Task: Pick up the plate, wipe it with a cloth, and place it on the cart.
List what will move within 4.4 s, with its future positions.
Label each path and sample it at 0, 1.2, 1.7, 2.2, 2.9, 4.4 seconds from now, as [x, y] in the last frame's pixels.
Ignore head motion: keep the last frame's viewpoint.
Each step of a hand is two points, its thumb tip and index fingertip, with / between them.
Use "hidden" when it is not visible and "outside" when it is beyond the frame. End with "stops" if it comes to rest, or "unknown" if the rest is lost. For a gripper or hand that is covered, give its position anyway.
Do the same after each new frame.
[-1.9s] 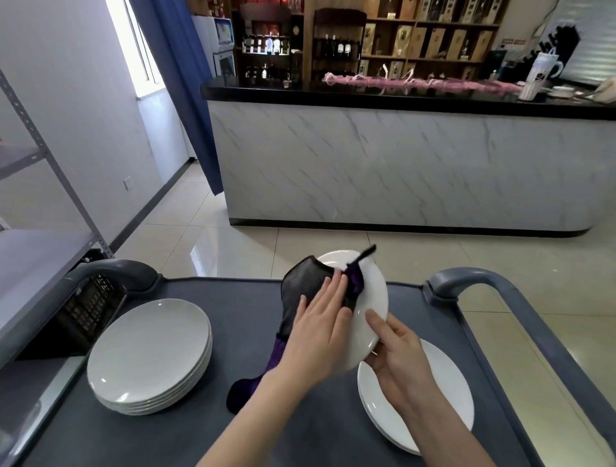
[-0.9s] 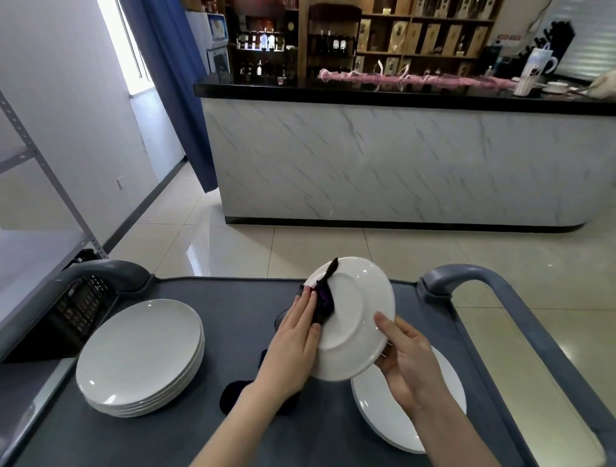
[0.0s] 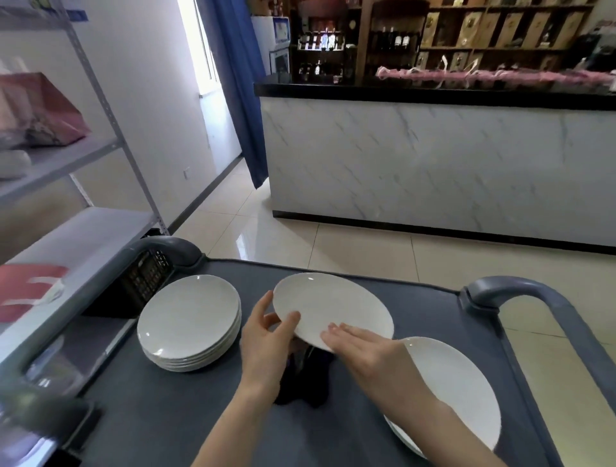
white round plate: [333, 312] [186, 316] stops
white round plate: [442, 398] [442, 398] [442, 398] [442, 398] [426, 398] [374, 351]
left hand: [297, 310]/[275, 288] [137, 324]/[132, 303] [139, 319]/[134, 301] [146, 311]/[146, 295] [380, 373]/[382, 362] [271, 363]/[279, 345]
right hand: [344, 351]/[326, 336] [229, 316]/[231, 305] [228, 316]/[231, 307] [251, 314]/[249, 308] [464, 392]/[467, 380] [413, 343]/[412, 324]

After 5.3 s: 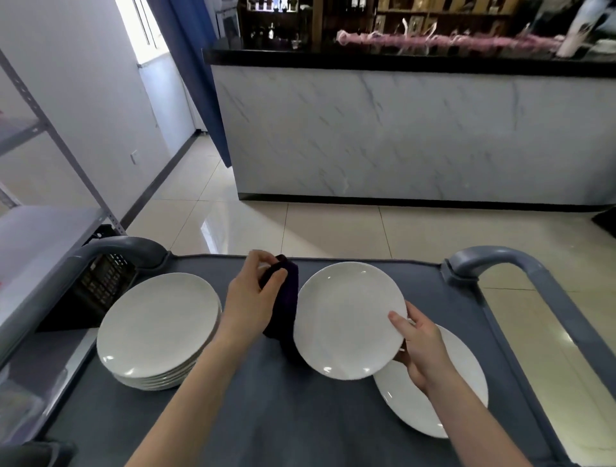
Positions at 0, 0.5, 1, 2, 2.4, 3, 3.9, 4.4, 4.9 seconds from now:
white round plate: [350, 321] [361, 310] [346, 305] [339, 309] [369, 308] [326, 329] [374, 356] [365, 321] [362, 300]
dark gray and purple cloth: [281, 303] [330, 311] [321, 304] [318, 303] [293, 330] [302, 306] [314, 347] [301, 340] [299, 338]
left hand: [281, 267]/[277, 264] [331, 315]/[343, 289] [366, 314]/[367, 278] [377, 305]/[382, 269] [338, 316]/[335, 278] [356, 299]/[358, 259] [350, 300]/[355, 296] [313, 270]/[311, 283] [302, 269]/[301, 283]
right hand: [389, 311]/[386, 298] [399, 311]/[395, 301] [385, 303]/[375, 290] [380, 305]/[372, 288] [410, 308]/[407, 291] [371, 319]/[362, 299] [366, 298]/[359, 296] [405, 272]/[397, 268] [419, 266]/[412, 263]

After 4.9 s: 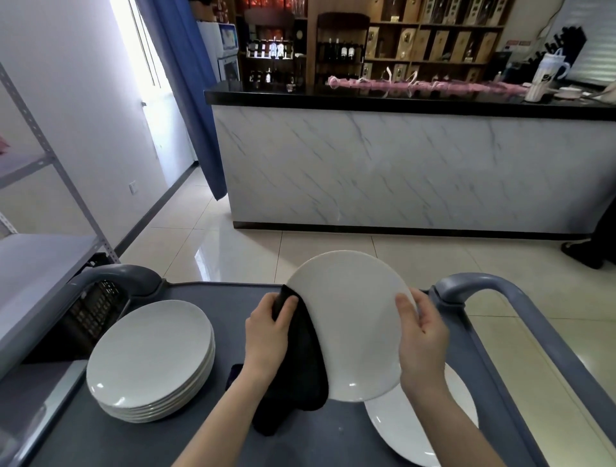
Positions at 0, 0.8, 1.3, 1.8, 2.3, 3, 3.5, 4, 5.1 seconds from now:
white round plate: [348, 325] [334, 339] [334, 359] [336, 347] [328, 326] [322, 345] [331, 386] [325, 340] [336, 386]
dark gray and purple cloth: [289, 364] [280, 366] [283, 362] [274, 361] [279, 367] [276, 362] [275, 376] [277, 373] [277, 380]
left hand: [292, 296]/[291, 310] [281, 299]/[280, 312] [305, 298]/[299, 303] [297, 294]/[293, 301] [271, 301]/[274, 311] [286, 293]/[280, 296] [314, 321]/[304, 321] [276, 306]/[272, 318] [311, 320]/[297, 329]
right hand: [400, 292]/[392, 289] [379, 296]/[365, 300] [359, 299]/[351, 307] [352, 301]/[352, 285] [377, 288]/[373, 314] [376, 304]/[361, 309] [327, 314]/[326, 309] [373, 299]/[361, 304] [323, 316]/[332, 326]

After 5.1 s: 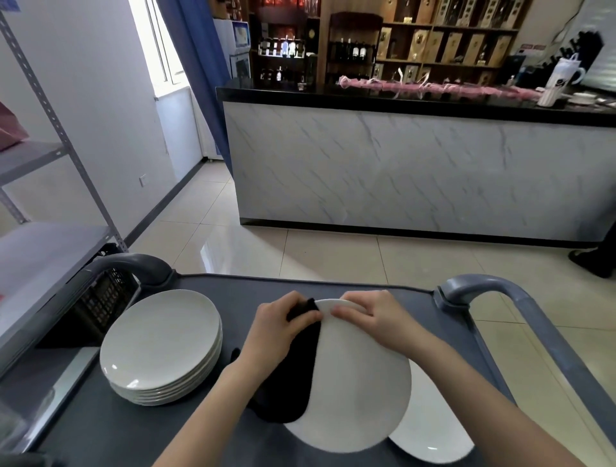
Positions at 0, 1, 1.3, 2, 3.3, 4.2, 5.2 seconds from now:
white round plate: [342, 376] [330, 302] [336, 347] [328, 311] [327, 301] [323, 305] [336, 310]
dark gray and purple cloth: [285, 368] [286, 358] [276, 360] [276, 352] [291, 361] [288, 367] [272, 344]
left hand: [319, 312]/[306, 320] [278, 289]/[276, 297] [299, 297]/[298, 300] [282, 276]/[276, 284] [275, 302]/[277, 314] [270, 306]/[276, 316] [250, 276]/[260, 282]
right hand: [331, 308]/[339, 318] [380, 275]/[367, 290] [345, 293]/[343, 285] [369, 277]/[362, 294] [378, 286]/[366, 290] [369, 289]/[360, 290] [348, 320]/[343, 315]

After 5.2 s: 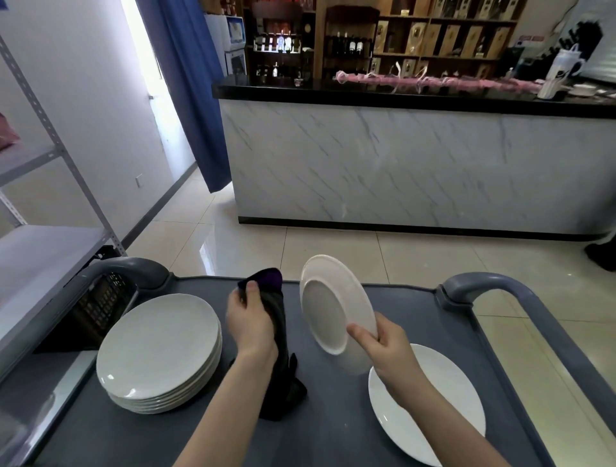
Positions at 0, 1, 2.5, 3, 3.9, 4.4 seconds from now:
white round plate: [338, 315] [356, 306] [375, 336] [329, 334] [195, 344] [162, 343]
dark gray and purple cloth: [272, 347] [302, 338] [297, 368] [290, 398] stops
left hand: [249, 281]/[258, 286] [334, 337]/[338, 301] [339, 343]/[336, 307] [279, 323]/[276, 315] [130, 371]/[121, 353] [98, 360]/[98, 341]
right hand: [350, 325]/[344, 320] [382, 304]/[369, 296] [396, 334]/[383, 327] [346, 374]/[320, 350] [249, 335]/[250, 317] [205, 336]/[210, 317]

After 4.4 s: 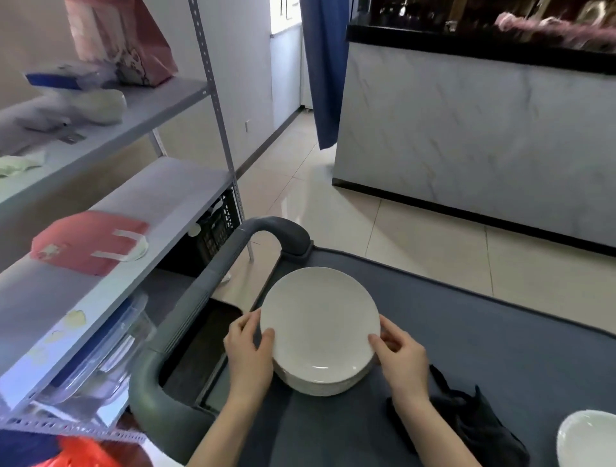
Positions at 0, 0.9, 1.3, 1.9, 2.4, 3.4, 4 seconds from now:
white round plate: [608, 459] [608, 459] [608, 459] outside outside [547, 404] [550, 403]
dark gray and purple cloth: [462, 429] [462, 429] [462, 429] [462, 429] [462, 429] [471, 439] [515, 419]
left hand: [267, 328]/[265, 307] [317, 327]/[332, 311] [539, 429]/[565, 425] outside/[578, 444] [572, 455]/[570, 430] [484, 426]/[477, 410] [548, 359]/[557, 358]
right hand: [371, 334]/[374, 313] [431, 351]/[423, 344] outside outside outside outside outside

